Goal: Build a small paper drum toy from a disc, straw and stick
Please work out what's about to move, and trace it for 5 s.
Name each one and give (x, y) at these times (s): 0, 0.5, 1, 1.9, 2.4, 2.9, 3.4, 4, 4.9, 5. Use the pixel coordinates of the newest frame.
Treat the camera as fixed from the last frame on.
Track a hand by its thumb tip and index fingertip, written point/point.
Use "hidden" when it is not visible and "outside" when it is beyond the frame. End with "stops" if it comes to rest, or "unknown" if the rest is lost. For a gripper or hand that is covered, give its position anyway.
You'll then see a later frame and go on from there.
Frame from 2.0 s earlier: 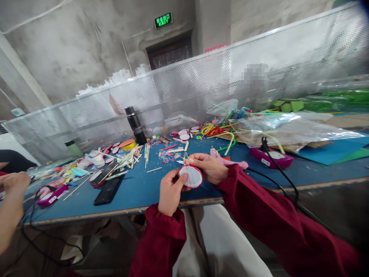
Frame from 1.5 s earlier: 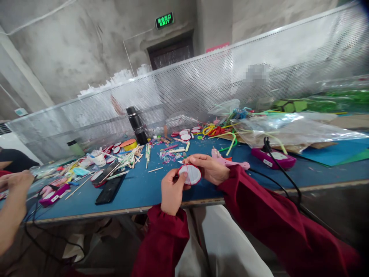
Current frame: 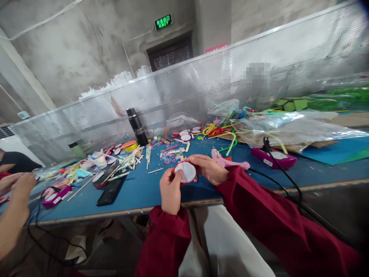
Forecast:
red-rimmed white paper drum disc: (186, 172) (183, 172) (183, 172) (173, 180) stops
thin wooden stick: (156, 171) (156, 171) (156, 171) (156, 171) (156, 171) (156, 171) (156, 171) (159, 167) (171, 147) (181, 143)
left hand: (181, 169)/(182, 170) (177, 167)/(179, 169) (175, 167)/(177, 168) (167, 173)/(168, 177) (164, 175)/(165, 178) (158, 156)/(159, 156) (156, 157)/(158, 157) (157, 171)/(157, 171) (173, 154)/(172, 154) (185, 154)/(186, 150)
right hand: (188, 158)/(186, 163) (186, 163)/(189, 168) (186, 162)/(189, 168) (188, 155)/(189, 161) (191, 152)/(191, 159) (209, 176)/(208, 180) (206, 178)/(206, 180) (205, 177)/(205, 181) (236, 164)/(234, 162) (234, 163)/(235, 161)

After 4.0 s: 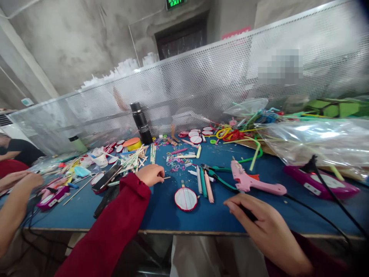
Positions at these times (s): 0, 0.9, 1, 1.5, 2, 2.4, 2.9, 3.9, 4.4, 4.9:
thin wooden stick: (166, 178) (184, 159) (198, 156) (240, 185) (213, 125) (213, 131) hidden hidden (197, 266) (187, 199)
green-handled cutting pliers: (214, 173) (214, 173) (214, 173) (233, 180) (214, 131) (208, 119) (237, 212) (201, 224) (203, 229) (217, 179)
pink hot glue gun: (254, 182) (250, 182) (249, 181) (294, 184) (268, 191) (255, 187) stops
left hand: (163, 179)/(163, 179) (183, 165)/(183, 164) (199, 167)/(200, 160) (224, 186)/(228, 185) (216, 133)/(212, 133) (210, 134)/(206, 133) (253, 274)/(256, 262) (212, 267)/(206, 227) (214, 254)/(211, 227) unknown
right hand: (228, 204)/(226, 208) (266, 186)/(263, 181) (265, 185)/(264, 182) (319, 191)/(315, 184) (288, 195)/(284, 193) (266, 180)/(264, 174) (255, 234)/(221, 229) (207, 269)/(197, 258) (213, 264)/(201, 242) (214, 196)/(210, 186)

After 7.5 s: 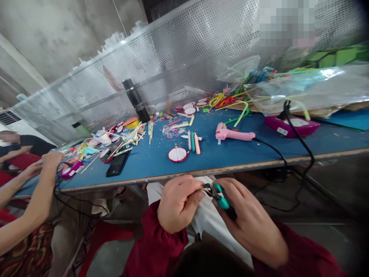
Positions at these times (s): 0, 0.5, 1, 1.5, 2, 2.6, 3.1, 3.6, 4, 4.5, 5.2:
thin wooden stick: (204, 190) (208, 189) (204, 184) (202, 183) (199, 169) (186, 153) (182, 145) (171, 128) (168, 123) (168, 126) (169, 128)
green-handled cutting pliers: (219, 197) (221, 199) (220, 195) (218, 193) (218, 179) (207, 163) (202, 154) (190, 138) (184, 129) (184, 133) (185, 136)
left hand: (202, 192)/(207, 192) (203, 188)/(208, 192) (200, 183)/(205, 187) (198, 182)/(204, 183) (195, 170)/(202, 172) (184, 156)/(191, 156) (180, 146)/(185, 150) (170, 130)/(173, 134) (166, 124)/(170, 128) (168, 125)/(171, 134) (169, 128)/(171, 137)
right hand: (218, 203)/(211, 184) (223, 203)/(214, 190) (220, 199)/(215, 189) (221, 198)/(213, 178) (217, 187)/(211, 166) (207, 172)/(200, 157) (201, 160)/(199, 153) (190, 143)/(188, 132) (184, 133)/(182, 125) (186, 136)/(184, 129) (188, 138)/(185, 133)

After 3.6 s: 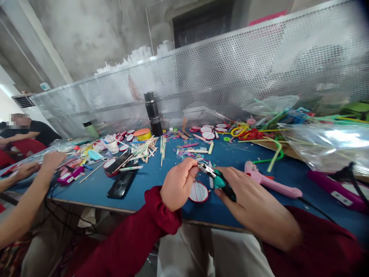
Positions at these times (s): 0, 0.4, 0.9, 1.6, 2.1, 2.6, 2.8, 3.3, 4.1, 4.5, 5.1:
thin wooden stick: (199, 164) (192, 153) (191, 156) stops
green-handled cutting pliers: (217, 179) (209, 164) (208, 167) stops
left hand: (198, 168)/(199, 172) (190, 155)/(193, 160) (192, 156)/(192, 166) (191, 159)/(191, 169) (191, 157)/(190, 168) (190, 158)/(193, 168) (191, 159)/(194, 168) (190, 159)/(192, 163) (191, 159)/(193, 166) (190, 159)/(190, 168) (191, 158)/(190, 169)
right hand: (218, 187)/(215, 171) (209, 169)/(207, 158) (210, 172)/(207, 163) (211, 175)/(207, 167) (209, 172)/(205, 162) (209, 175)/(204, 162) (211, 175)/(206, 166) (209, 173)/(205, 162) (209, 175)/(208, 169) (209, 174)/(206, 164) (208, 174)/(204, 162)

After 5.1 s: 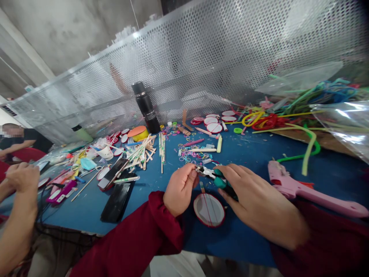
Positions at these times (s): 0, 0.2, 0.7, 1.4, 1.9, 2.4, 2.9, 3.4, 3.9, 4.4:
thin wooden stick: (197, 168) (197, 169) (198, 168) (197, 168) (193, 169) (184, 163) (191, 164) (196, 166) stops
green-handled cutting pliers: (219, 179) (219, 180) (219, 181) (218, 180) (219, 176) (218, 175) (224, 170) (222, 173) (220, 177) (220, 178)
left hand: (197, 169)/(197, 184) (197, 169)/(199, 181) (197, 169)/(199, 178) (197, 169)/(200, 176) (196, 170)/(200, 174) (192, 163)/(193, 170) (193, 171)/(195, 167) (197, 166)/(199, 169) (200, 168)/(202, 173) (200, 169)/(202, 173)
right hand: (222, 186)/(215, 170) (222, 187)/(215, 172) (222, 188)/(217, 174) (223, 187)/(221, 181) (229, 182)/(228, 176) (229, 179)/(221, 163) (233, 176)/(229, 158) (228, 182)/(223, 164) (226, 184)/(219, 168) (225, 185)/(218, 170)

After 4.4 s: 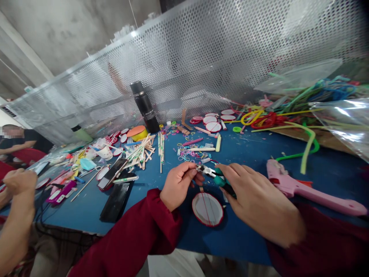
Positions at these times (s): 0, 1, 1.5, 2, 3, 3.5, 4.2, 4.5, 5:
right hand: (224, 184)/(217, 169) (224, 183)/(218, 171) (226, 186)/(221, 177) (223, 184)/(217, 170) (222, 185)/(218, 172) (224, 184)/(218, 172) (227, 186)/(221, 177) (223, 183)/(216, 169) (221, 186)/(216, 171)

